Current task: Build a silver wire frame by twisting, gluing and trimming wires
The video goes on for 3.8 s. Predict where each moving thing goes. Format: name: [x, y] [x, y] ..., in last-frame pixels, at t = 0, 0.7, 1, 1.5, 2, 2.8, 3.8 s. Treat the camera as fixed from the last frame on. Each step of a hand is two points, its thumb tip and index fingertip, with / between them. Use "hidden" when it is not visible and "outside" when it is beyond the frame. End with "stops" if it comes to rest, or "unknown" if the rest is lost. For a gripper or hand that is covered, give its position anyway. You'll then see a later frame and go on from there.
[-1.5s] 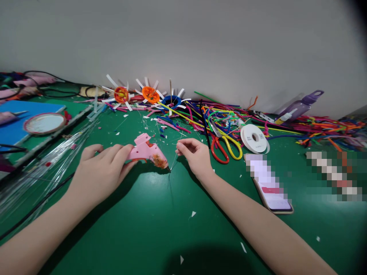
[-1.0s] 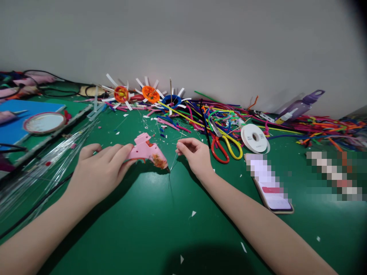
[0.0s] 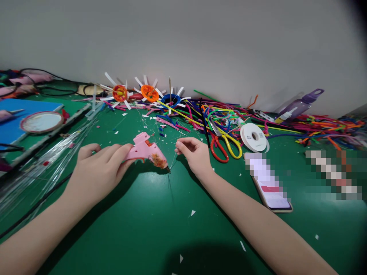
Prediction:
pink hot glue gun: [143, 150] [139, 147] [136, 146] [140, 148] [142, 149] [140, 149] [143, 150]
left hand: [127, 160]/[135, 151] [129, 159]/[128, 147] [131, 159]/[124, 145] [136, 162]/[129, 148] [138, 163]/[132, 148] [132, 161]/[132, 147] [138, 164]/[132, 150]

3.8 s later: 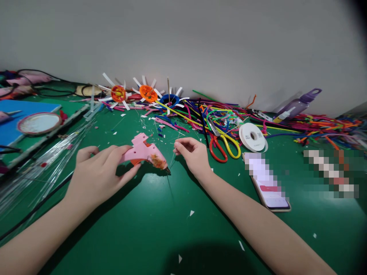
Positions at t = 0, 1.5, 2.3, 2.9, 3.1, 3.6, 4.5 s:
pink hot glue gun: [141, 150] [140, 150] [107, 135] [95, 132] [96, 130] [95, 133] [95, 134]
left hand: [137, 164]/[130, 151] [136, 163]/[128, 150] [105, 150]/[91, 137] [96, 145]/[81, 137] [101, 144]/[82, 136] [99, 141]/[88, 127] [168, 189]/[170, 179]

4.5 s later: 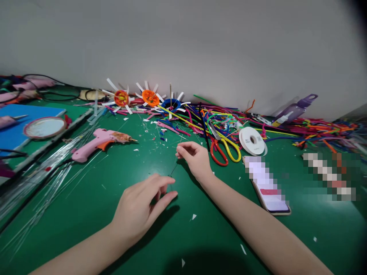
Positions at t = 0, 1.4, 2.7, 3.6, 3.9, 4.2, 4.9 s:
thin silver wire: [176, 163] [178, 155] stops
thin silver wire: hidden [202, 131] [215, 106] [156, 155] [159, 153] [158, 155] [154, 162]
left hand: [172, 193]/[174, 183] [169, 192]/[172, 189] stops
right hand: [178, 147]/[178, 146] [206, 128]/[202, 130] [211, 125]/[209, 119] [181, 173]/[179, 172] stops

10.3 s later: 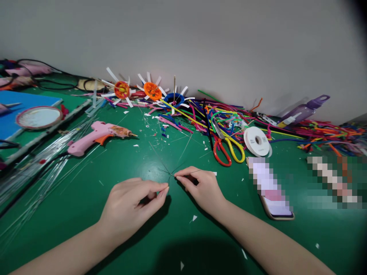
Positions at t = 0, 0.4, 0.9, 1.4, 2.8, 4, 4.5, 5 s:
right hand: [179, 179]/[175, 177] [179, 179]/[176, 177] [179, 178]/[175, 176] [179, 179]/[175, 177] [186, 176]/[180, 172] stops

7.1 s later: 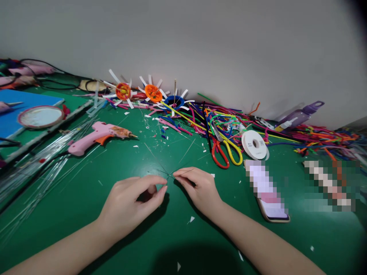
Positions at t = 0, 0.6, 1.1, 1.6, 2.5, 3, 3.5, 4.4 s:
pink hot glue gun: [101, 131] [101, 131] [101, 131] [101, 131] [101, 131] [100, 131] [99, 132] [118, 133]
left hand: [162, 188]/[165, 185] [166, 198]/[167, 175] [130, 186]/[141, 162] [92, 137]/[101, 131] [96, 137]/[78, 125] unknown

